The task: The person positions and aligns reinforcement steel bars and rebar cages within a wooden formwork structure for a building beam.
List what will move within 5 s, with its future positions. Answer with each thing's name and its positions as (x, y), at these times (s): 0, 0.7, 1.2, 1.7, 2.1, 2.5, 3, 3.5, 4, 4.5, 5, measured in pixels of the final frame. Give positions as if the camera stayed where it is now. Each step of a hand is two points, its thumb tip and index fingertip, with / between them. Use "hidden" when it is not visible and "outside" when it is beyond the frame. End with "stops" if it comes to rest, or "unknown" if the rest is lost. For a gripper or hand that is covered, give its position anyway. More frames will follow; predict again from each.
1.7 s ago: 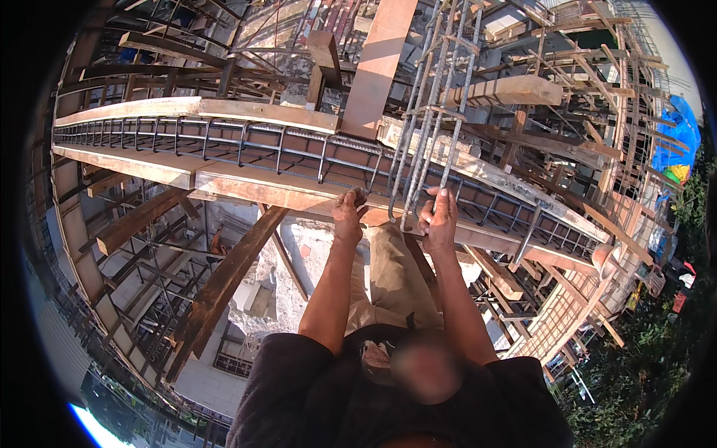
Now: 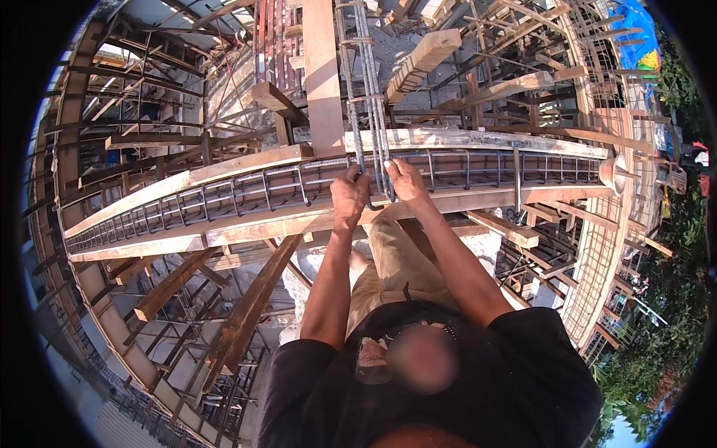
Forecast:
long steel rebar cage: (363, 73) (356, 29) (349, 1) stops
left hand: (365, 175)/(365, 178) (366, 184)/(356, 172) (326, 283)/(321, 274) (488, 315)/(493, 286) (489, 315)/(479, 296) (476, 303)/(473, 291) (487, 301)/(476, 287) (486, 300)/(474, 289) (484, 313)/(480, 293) (472, 310)/(470, 285) (448, 307)/(454, 267)
right hand: (386, 162)/(388, 167) (397, 166)/(401, 159) (472, 290)/(472, 274) (499, 294)/(501, 278) (457, 330)/(457, 327) (458, 355)/(461, 349) outside (582, 444)/outside (556, 398)/(553, 387) (442, 356)/(439, 353) (481, 314)/(477, 313)

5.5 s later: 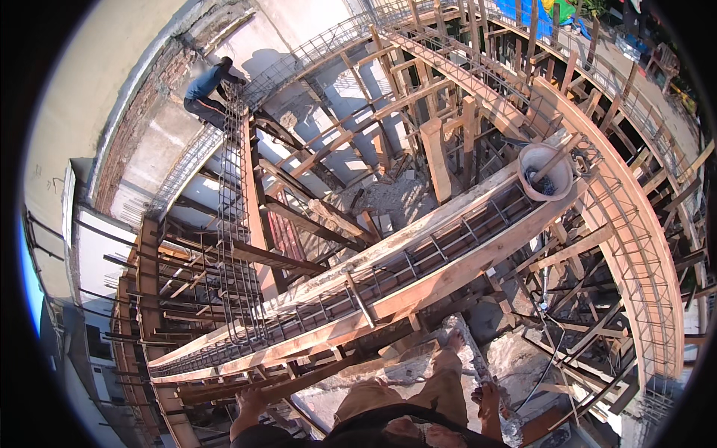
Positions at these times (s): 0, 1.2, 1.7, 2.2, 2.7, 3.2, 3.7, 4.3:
left hand: (269, 407)/(261, 392) (273, 395)/(269, 386) (275, 384)/(268, 379) (274, 384)/(267, 379) (272, 383)/(264, 380) (287, 380)/(282, 375) (416, 410)/(424, 407) (405, 412)/(411, 411)
right hand: (484, 384)/(481, 383) (480, 378)/(481, 378) (473, 393)/(477, 392) (465, 401)/(477, 403) (461, 418)/(468, 407) (471, 424)/(469, 417) (478, 409)/(478, 395) (462, 412)/(467, 401)

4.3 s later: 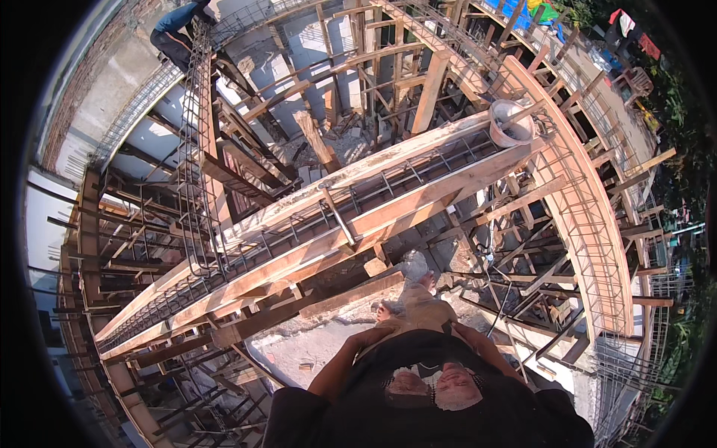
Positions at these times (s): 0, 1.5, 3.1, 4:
left hand: (396, 334)/(397, 336) (424, 261)/(424, 258) (407, 261)/(404, 257) (420, 231)/(420, 229)
right hand: (452, 329)/(451, 321) (470, 330)/(464, 329) (477, 341)/(473, 343) (467, 333)/(464, 333)

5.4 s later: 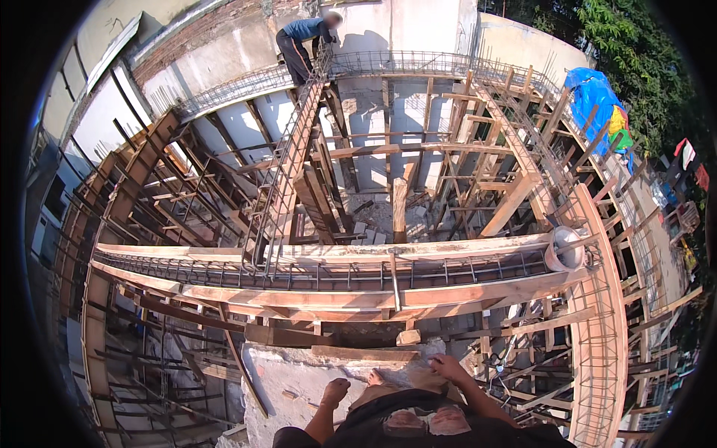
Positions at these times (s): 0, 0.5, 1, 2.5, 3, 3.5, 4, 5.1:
left hand: (349, 387)/(348, 385) (325, 393)/(327, 395) (345, 410)/(342, 409) (359, 369)/(356, 368) (368, 431)/(364, 427) (370, 436)/(373, 435) (369, 440)/(377, 441) outside
right hand: (431, 361)/(430, 357) (410, 360)/(411, 353) (341, 230)/(350, 182) (431, 349)/(435, 345) (461, 372)/(463, 371) (435, 323)/(435, 326) (445, 358)/(450, 359) (341, 369)/(343, 368)

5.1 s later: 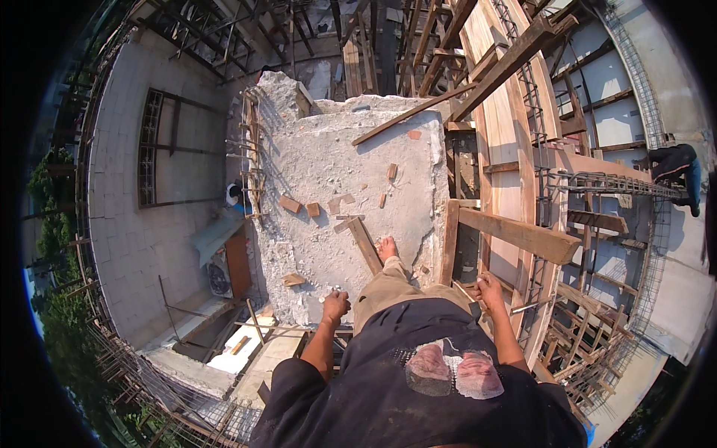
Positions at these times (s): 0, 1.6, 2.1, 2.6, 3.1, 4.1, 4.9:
short wooden block: (313, 209) (313, 209) (313, 209) (312, 202) (394, 210) (451, 342) (473, 413)
longer wooden block: (290, 204) (290, 204) (290, 204) (294, 194) (266, 219) (326, 395) (459, 418)
left hand: (346, 291)/(347, 296) (352, 262)/(356, 260) (309, 208)/(326, 220) (312, 202)/(323, 205) (390, 213)/(408, 211) (435, 341)/(454, 341) (482, 416)/(474, 411)
right hand: (479, 278)/(477, 277) (297, 167)/(289, 165) (301, 199)/(293, 204) (295, 202)/(294, 196) (264, 215)/(261, 229) (323, 404)/(329, 399) (457, 425)/(465, 410)

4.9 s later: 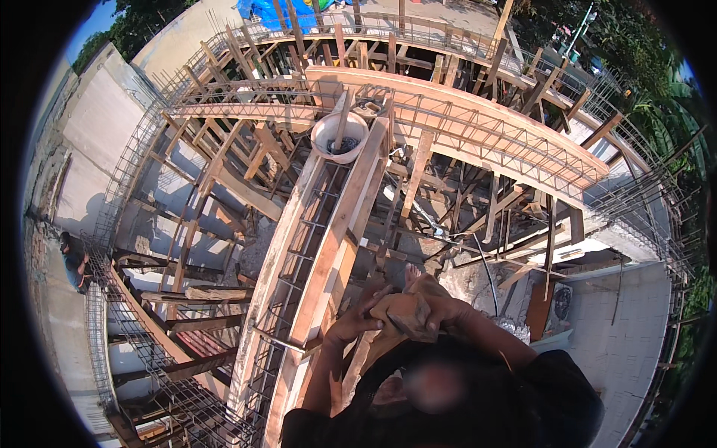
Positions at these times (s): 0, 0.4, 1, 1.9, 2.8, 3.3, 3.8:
short wooden block: (392, 312) (395, 256) (442, 200) (478, 107) (452, 58) (457, 61) (459, 65)
longer wooden block: (416, 315) (421, 257) (460, 204) (480, 99) (464, 58) (466, 58) (468, 63)
left hand: (381, 326)/(387, 290) (241, 179)/(215, 166) (220, 181)/(210, 191) (210, 189)/(199, 199) (368, 52)/(361, 47) (365, 51)/(357, 58) (364, 50)/(359, 57)
right hand: (425, 331)/(399, 301) (435, 260)/(409, 245) (469, 198)/(457, 200) (470, 98)/(479, 94) (446, 61)/(454, 56) (451, 64)/(459, 53) (453, 67)/(465, 59)

